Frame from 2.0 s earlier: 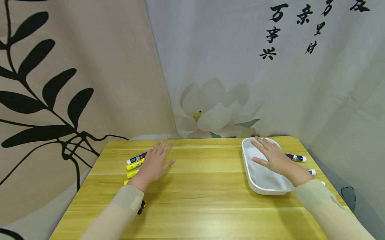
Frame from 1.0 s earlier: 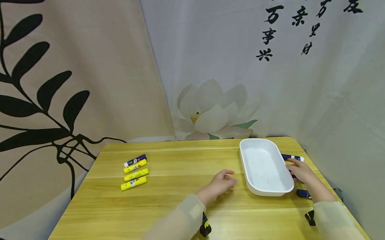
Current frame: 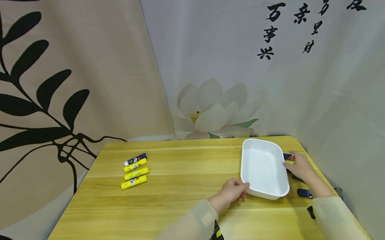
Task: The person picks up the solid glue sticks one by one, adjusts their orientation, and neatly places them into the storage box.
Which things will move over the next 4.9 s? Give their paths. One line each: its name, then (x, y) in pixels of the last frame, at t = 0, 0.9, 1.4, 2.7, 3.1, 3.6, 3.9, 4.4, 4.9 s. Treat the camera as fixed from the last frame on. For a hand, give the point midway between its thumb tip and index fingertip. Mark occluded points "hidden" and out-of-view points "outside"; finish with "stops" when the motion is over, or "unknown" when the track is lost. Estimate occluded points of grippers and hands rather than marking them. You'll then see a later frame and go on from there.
white plastic storage box: (264, 169) (256, 167) (232, 160) (201, 165) stops
left hand: (243, 186) (236, 183) (197, 159) (168, 159) (168, 160) (167, 160) (156, 165) (137, 180) (141, 177)

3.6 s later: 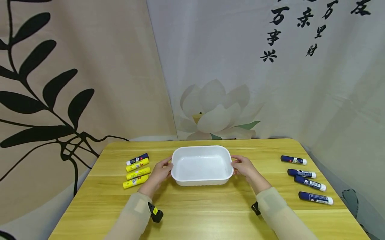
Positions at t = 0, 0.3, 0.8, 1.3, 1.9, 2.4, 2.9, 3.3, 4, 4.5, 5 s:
yellow glue stick: (136, 181) (136, 181) (137, 181) (142, 179) (160, 164) (176, 158) (202, 162) (217, 165) (224, 168) stops
left hand: (169, 160) (158, 165) (139, 180) (143, 177) (158, 159) (172, 151) (200, 155) (214, 158) (217, 160) (193, 151) (154, 162)

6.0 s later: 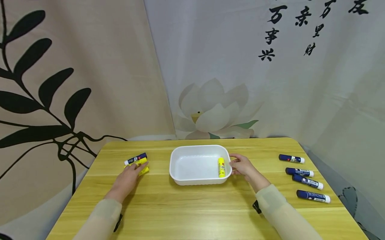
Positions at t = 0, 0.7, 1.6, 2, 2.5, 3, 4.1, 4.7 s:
yellow glue stick: (138, 174) (143, 165) (172, 157) (183, 159) (200, 163) (209, 166) (216, 168) (215, 168)
left hand: (139, 168) (145, 160) (167, 150) (179, 152) (197, 156) (205, 159) (209, 159) (185, 149)

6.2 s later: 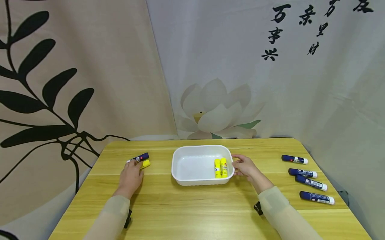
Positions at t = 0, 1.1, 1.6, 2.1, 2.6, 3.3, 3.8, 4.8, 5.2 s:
yellow glue stick: (139, 167) (141, 166) (144, 164) (150, 160) (169, 155) (197, 162) (208, 166) (212, 169) (212, 169)
left hand: (139, 166) (142, 162) (142, 158) (144, 153) (164, 148) (194, 155) (206, 160) (208, 164) (205, 159)

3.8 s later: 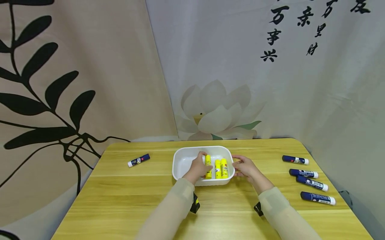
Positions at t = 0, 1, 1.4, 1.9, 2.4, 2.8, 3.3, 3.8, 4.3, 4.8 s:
navy glue stick with white base: (139, 160) (139, 160) (139, 160) (139, 160) (139, 160) (139, 160) (140, 161) (142, 163) (145, 159) (155, 158)
left hand: (206, 161) (208, 165) (205, 160) (187, 151) (156, 149) (142, 155) unknown

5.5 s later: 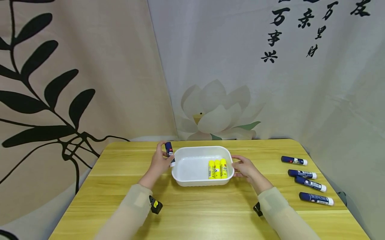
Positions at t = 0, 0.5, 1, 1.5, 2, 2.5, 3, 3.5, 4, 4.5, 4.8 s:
navy glue stick with white base: (170, 153) (192, 162) (202, 166) (206, 169) stops
left hand: (166, 148) (190, 156) (200, 161) (204, 164) (199, 163) (180, 153) (168, 160) stops
right hand: (228, 160) (228, 160) (228, 160) (228, 160) (228, 160) (228, 160) (228, 160) (230, 159) (269, 177) (301, 199) (303, 196)

